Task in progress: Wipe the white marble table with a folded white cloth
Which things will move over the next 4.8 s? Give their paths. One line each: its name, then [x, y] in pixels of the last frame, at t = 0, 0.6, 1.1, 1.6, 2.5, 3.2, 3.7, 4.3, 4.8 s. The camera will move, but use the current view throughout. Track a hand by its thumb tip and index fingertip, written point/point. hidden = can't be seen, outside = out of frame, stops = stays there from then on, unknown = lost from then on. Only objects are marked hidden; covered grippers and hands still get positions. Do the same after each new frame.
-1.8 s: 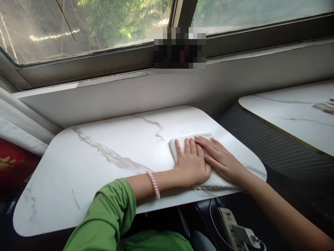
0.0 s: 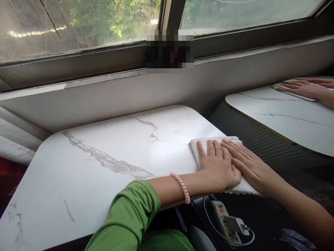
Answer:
folded white cloth: [224, 165] [200, 134] [181, 116] [181, 116] [221, 168] [194, 146] [166, 120] [163, 122] [182, 157]
left hand: [237, 162]/[223, 145] [204, 129]/[198, 120] [183, 110]/[181, 105] [185, 112]/[180, 106] [237, 168]/[224, 149] [200, 143]/[193, 130] [168, 117]/[166, 111] [166, 120]/[163, 111] [190, 156]/[182, 140]
right hand: [233, 160]/[223, 144] [202, 126]/[195, 120] [183, 109]/[177, 105] [183, 110]/[178, 106] [232, 164]/[219, 146] [197, 138]/[189, 129] [167, 115]/[163, 110] [165, 117]/[161, 111] [186, 151]/[176, 138]

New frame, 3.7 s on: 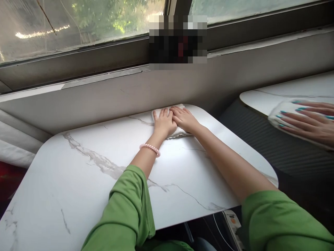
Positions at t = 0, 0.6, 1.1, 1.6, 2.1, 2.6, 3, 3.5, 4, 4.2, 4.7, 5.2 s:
folded white cloth: [171, 121] [168, 123] [189, 164] [192, 183] [159, 140] [145, 126] [147, 133] [147, 154] [155, 200] [154, 201] [142, 189] [120, 138]
left hand: [173, 118]/[171, 111] [171, 121]/[168, 112] [199, 164]/[190, 144] [203, 185]/[192, 159] [161, 137]/[159, 126] [146, 122]/[145, 115] [147, 131]/[145, 121] [148, 152]/[146, 138] [155, 198]/[151, 173] [153, 195]/[149, 172] [142, 177]/[141, 159] [117, 133]/[118, 125]
right hand: [173, 115]/[168, 110] [171, 118]/[166, 112] [195, 157]/[183, 142] [198, 176]/[186, 154] [160, 133]/[156, 125] [147, 120]/[143, 114] [147, 126]/[143, 120] [148, 146]/[143, 136] [154, 183]/[145, 174] [156, 187]/[145, 175] [144, 179]/[135, 165] [121, 133]/[118, 124]

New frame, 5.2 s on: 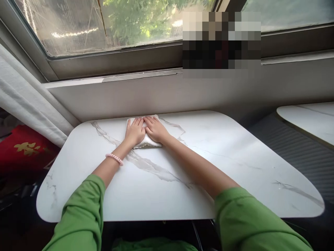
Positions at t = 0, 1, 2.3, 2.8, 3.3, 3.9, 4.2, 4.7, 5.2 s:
folded white cloth: [144, 132] [145, 167] [126, 129] [125, 137] [117, 194] [107, 164] [105, 135] [105, 134] [93, 169]
left hand: [143, 127]/[143, 119] [142, 160]/[146, 147] [123, 124]/[125, 118] [122, 133]/[124, 125] [111, 188]/[114, 166] [103, 158]/[105, 145] [102, 131]/[104, 124] [101, 129]/[103, 122] [88, 162]/[92, 149]
right hand: [146, 127]/[143, 119] [146, 162]/[145, 147] [125, 126]/[125, 118] [125, 136]/[125, 125] [113, 196]/[109, 171] [104, 163]/[103, 146] [101, 134]/[103, 123] [102, 132]/[102, 122] [88, 169]/[89, 151]

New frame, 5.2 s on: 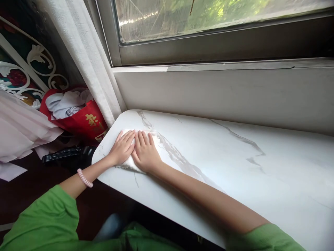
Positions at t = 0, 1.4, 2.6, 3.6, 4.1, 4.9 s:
folded white cloth: [136, 151] [132, 118] [117, 164] [152, 118] [151, 127] [163, 185]
left hand: [133, 144]/[137, 133] [131, 113]/[134, 108] [115, 157]/[120, 143] [149, 112]/[153, 107] [149, 122]/[152, 115] [166, 181]/[163, 158]
right hand: [132, 149]/[135, 134] [130, 115]/[134, 107] [113, 163]/[117, 145] [150, 115]/[152, 107] [150, 125]/[152, 115] [158, 186]/[155, 162]

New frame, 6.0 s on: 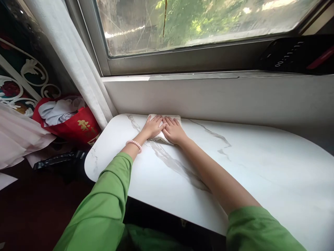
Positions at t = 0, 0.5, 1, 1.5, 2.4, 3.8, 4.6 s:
folded white cloth: [164, 129] [174, 170] [183, 194] [188, 136] [199, 184] [207, 134] [246, 210]
left hand: [166, 123]/[163, 118] [178, 165]/[172, 149] [178, 181]/[185, 166] [188, 131]/[188, 122] [199, 179]/[199, 160] [207, 129]/[208, 121] [260, 216]/[252, 185]
right hand: [163, 127]/[163, 119] [173, 169]/[169, 149] [185, 188]/[185, 165] [190, 132]/[189, 123] [200, 180]/[203, 158] [211, 131]/[209, 121] [256, 214]/[262, 188]

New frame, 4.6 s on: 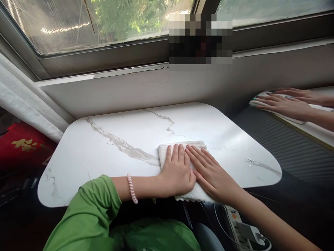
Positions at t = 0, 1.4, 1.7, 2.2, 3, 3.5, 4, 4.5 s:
folded white cloth: [186, 171] [170, 117] [183, 136] [213, 169] [193, 115] [195, 120] [245, 164] [243, 154]
left hand: [193, 171]/[186, 150] [171, 113]/[170, 108] [187, 131]/[181, 122] [227, 168]/[213, 149] [195, 111]/[194, 104] [197, 116]/[195, 109] [257, 163]/[244, 144] [254, 150]/[242, 134]
right hand: [192, 170]/[188, 151] [175, 114]/[170, 107] [190, 132]/[180, 121] [225, 166]/[213, 146] [198, 111]/[190, 104] [201, 116]/[193, 108] [255, 161]/[240, 142] [251, 148]/[234, 133]

